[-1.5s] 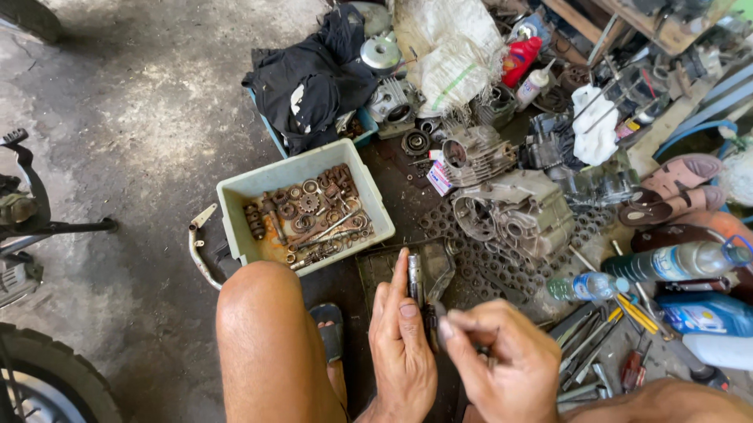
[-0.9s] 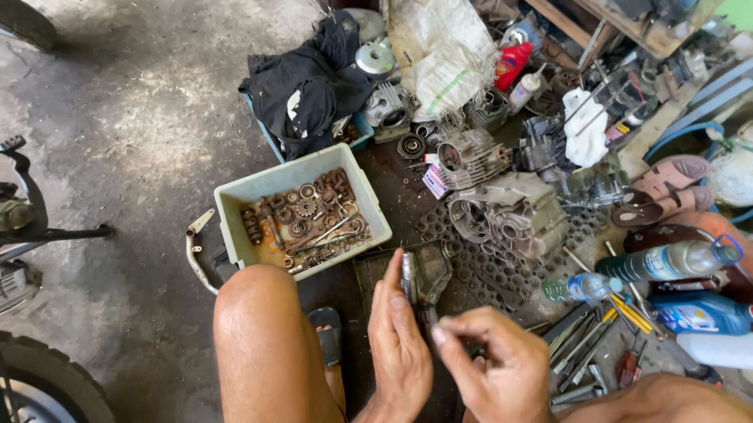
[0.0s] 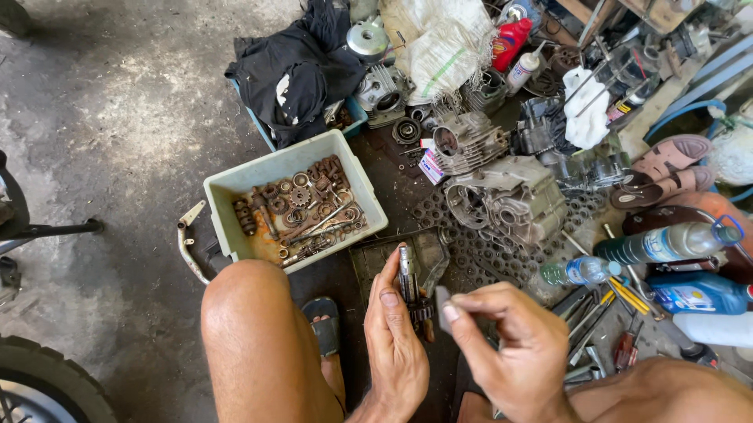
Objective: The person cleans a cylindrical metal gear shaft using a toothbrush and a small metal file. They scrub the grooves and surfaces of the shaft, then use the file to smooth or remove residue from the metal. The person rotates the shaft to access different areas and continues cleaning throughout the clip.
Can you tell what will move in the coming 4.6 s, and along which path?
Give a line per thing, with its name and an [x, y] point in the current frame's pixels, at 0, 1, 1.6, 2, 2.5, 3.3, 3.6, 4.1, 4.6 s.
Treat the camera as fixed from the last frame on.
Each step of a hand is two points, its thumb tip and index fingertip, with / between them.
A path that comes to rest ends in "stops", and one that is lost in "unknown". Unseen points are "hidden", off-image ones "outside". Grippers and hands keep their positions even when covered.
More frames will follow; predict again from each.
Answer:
metal gear shaft: [416, 309] [432, 322] [425, 312] [420, 310] [418, 309] [414, 307] [407, 300] [416, 305] [410, 300]
small flat gray abrasive piece: [444, 305] [456, 301] [440, 296] [437, 315] [429, 313] [426, 329] [435, 320] [431, 304] [430, 321]
left hand: [387, 292]/[396, 251] [395, 296]/[423, 260] [392, 295]/[411, 262] [384, 298]/[407, 257] [386, 303]/[401, 253] [382, 305]/[391, 257] [367, 289]/[395, 252] [389, 292]/[408, 261] [379, 278]/[405, 253]
right hand: [450, 305]/[455, 307] [464, 303]/[470, 298] [443, 309]/[449, 307] [446, 316]/[451, 318] [437, 318]/[443, 326] [433, 321]/[436, 325] [436, 325]/[440, 329] [439, 308]/[444, 316] [440, 323]/[444, 330]

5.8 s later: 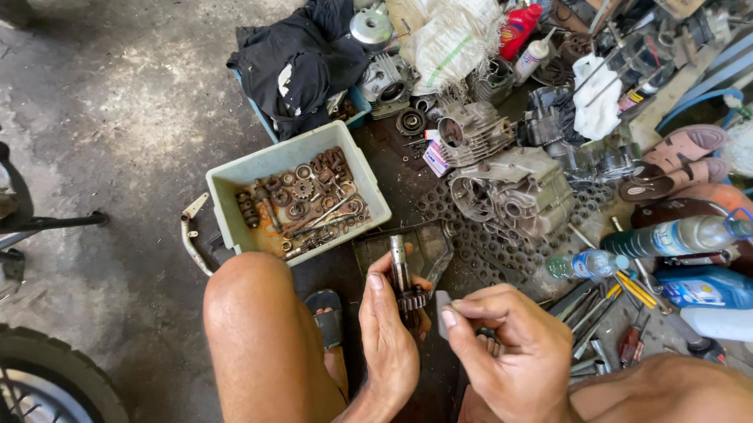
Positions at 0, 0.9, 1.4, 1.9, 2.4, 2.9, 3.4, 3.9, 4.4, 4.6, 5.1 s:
metal gear shaft: [408, 300] [409, 295] [419, 303] [409, 297] [414, 306] [414, 302] [399, 295] [416, 305] [414, 308] [418, 312] [420, 312]
small flat gray abrasive piece: [444, 310] [450, 311] [436, 306] [426, 327] [432, 302] [427, 298] [443, 325] [440, 316] [436, 322] [440, 313] [442, 309]
left hand: [375, 281]/[402, 258] [375, 271]/[417, 249] [395, 273]/[422, 248] [384, 267]/[409, 243] [389, 278]/[410, 250] [392, 281]/[408, 254] [368, 269]/[399, 237] [380, 271]/[436, 254] [387, 274]/[427, 257] [390, 283]/[424, 267] [391, 283]/[429, 267]
right hand: [445, 313]/[452, 318] [451, 321]/[456, 321] [441, 310]/[448, 313] [436, 329]/[440, 334] [439, 312]/[447, 318] [437, 312]/[440, 318] [444, 335]/[447, 333] [445, 317]/[452, 311] stops

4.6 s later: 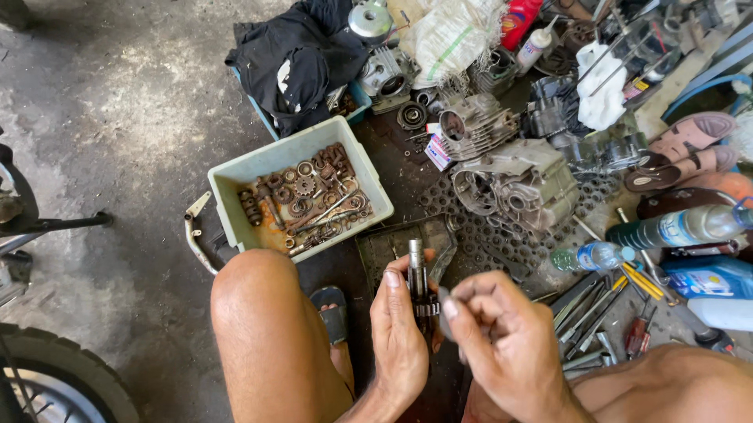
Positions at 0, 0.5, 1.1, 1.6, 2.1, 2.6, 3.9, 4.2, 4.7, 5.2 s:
metal gear shaft: [422, 307] [424, 307] [429, 308] [419, 295] [424, 299] [419, 296] [413, 295] [412, 290] [458, 289] [461, 288]
small flat gray abrasive piece: [445, 308] [447, 304] [449, 303] [453, 313] [453, 308] [442, 306] [450, 315] [447, 313] [490, 289] [492, 292]
left hand: [394, 278]/[428, 262] [395, 278]/[433, 262] [400, 278]/[432, 259] [382, 264]/[422, 254] [388, 260]/[436, 251] [382, 263]/[427, 252] [365, 260]/[418, 248] [364, 265]/[404, 236] [434, 290]/[421, 233] [442, 297]/[458, 244]
right hand: [449, 310]/[453, 310] [450, 308]/[452, 307] [453, 303]/[456, 298] [455, 313]/[456, 311] [458, 298]/[460, 302] [446, 304]/[449, 309] [458, 309]/[460, 306] [458, 307]/[454, 309] [496, 289]/[502, 287] [502, 295]/[513, 291]

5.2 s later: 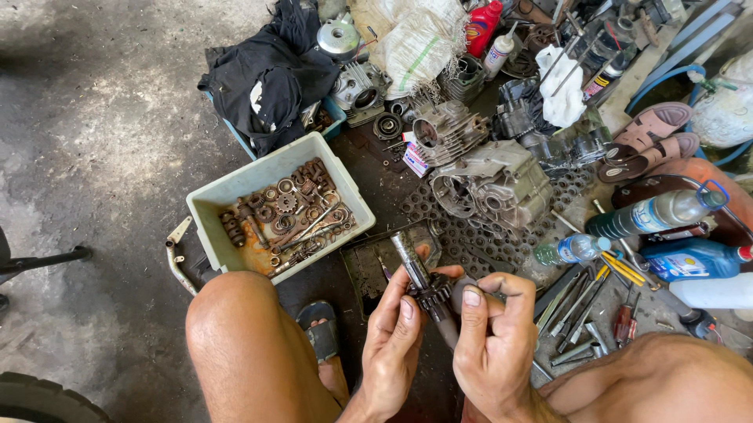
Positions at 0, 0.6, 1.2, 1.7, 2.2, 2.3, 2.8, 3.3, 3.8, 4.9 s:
metal gear shaft: [429, 293] [405, 299] [408, 308] [414, 324] [441, 332] [442, 333] [440, 320] [434, 310] [438, 318] [437, 319]
small flat gray abrasive piece: [464, 293] [440, 313] [433, 320] [493, 306] [486, 316] [485, 318] [499, 337] [474, 281] [445, 297] [493, 272]
left hand: [409, 304]/[425, 249] [378, 285]/[410, 254] [380, 295]/[408, 266] [432, 352]/[410, 265] [466, 354]/[433, 282] [467, 354]/[431, 281] [454, 331]/[423, 271] [428, 321]/[419, 269] [416, 326]/[429, 291] [417, 330]/[430, 298]
right hand: [473, 295]/[484, 289] [450, 311]/[455, 304] [441, 315]/[445, 307] [503, 306]/[507, 293] [475, 331]/[469, 321] [481, 318]/[478, 310] [507, 326]/[514, 301] [474, 288]/[488, 288] [455, 298]/[460, 291] [488, 292]/[495, 288]

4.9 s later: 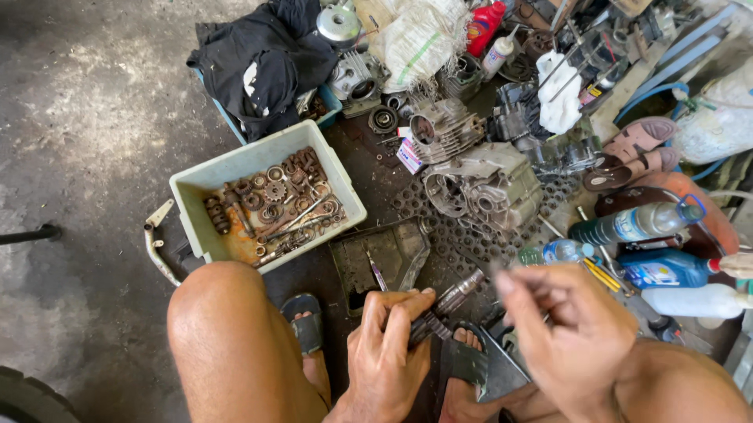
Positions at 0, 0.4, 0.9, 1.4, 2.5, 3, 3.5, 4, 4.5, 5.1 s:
metal gear shaft: [434, 317] [436, 315] [433, 319] [430, 318] [437, 317] [437, 317] [441, 317] [441, 317] [426, 307] [425, 301]
small flat gray abrasive piece: [497, 274] [456, 295] [481, 279] [477, 289] [447, 306] [467, 296] [452, 306] [470, 276] [461, 267] [477, 267]
left hand: [413, 328]/[429, 297] [421, 317]/[427, 295] [429, 329]/[430, 295] [460, 327]/[428, 294] [451, 328]/[430, 286] [475, 340]/[436, 283] [472, 341]/[433, 274] [476, 340]/[438, 275] [459, 328]/[429, 276] [456, 321]/[430, 270]
right hand: [491, 293]/[498, 289] [464, 298]/[472, 295] [478, 293]/[490, 285] [477, 302]/[480, 294] [464, 300]/[469, 296] [465, 305]/[475, 299] [467, 298]/[477, 293] [475, 290]/[480, 286] [461, 286]/[468, 256] [484, 279]/[495, 266]

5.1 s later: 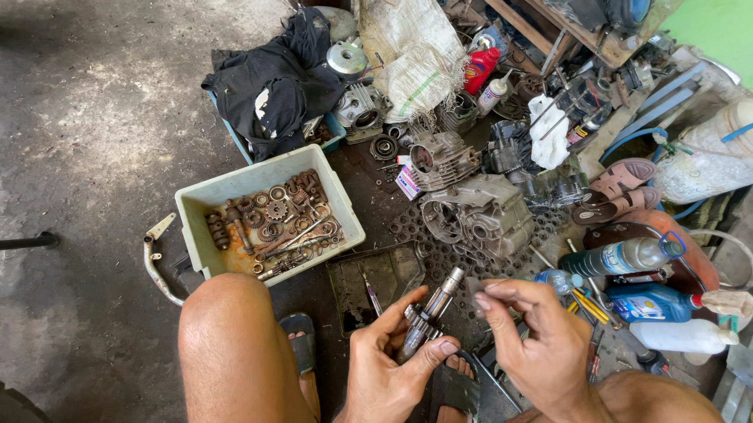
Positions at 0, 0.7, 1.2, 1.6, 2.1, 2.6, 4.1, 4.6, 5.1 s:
metal gear shaft: [425, 321] [425, 325] [428, 323] [428, 324] [425, 320] [429, 323] [434, 327] [438, 327] [434, 318]
small flat gray abrasive piece: [475, 289] [468, 295] [463, 288] [467, 283] [477, 286] [440, 284] [449, 295] [455, 286] [456, 279]
right hand: [482, 301]/[493, 289] [462, 318]/[462, 284] [476, 303]/[446, 272] [470, 297]/[461, 266] [479, 295]/[483, 275] [486, 297]/[460, 268] [451, 318]/[447, 288] [456, 313]/[454, 287] [454, 317]/[454, 284]

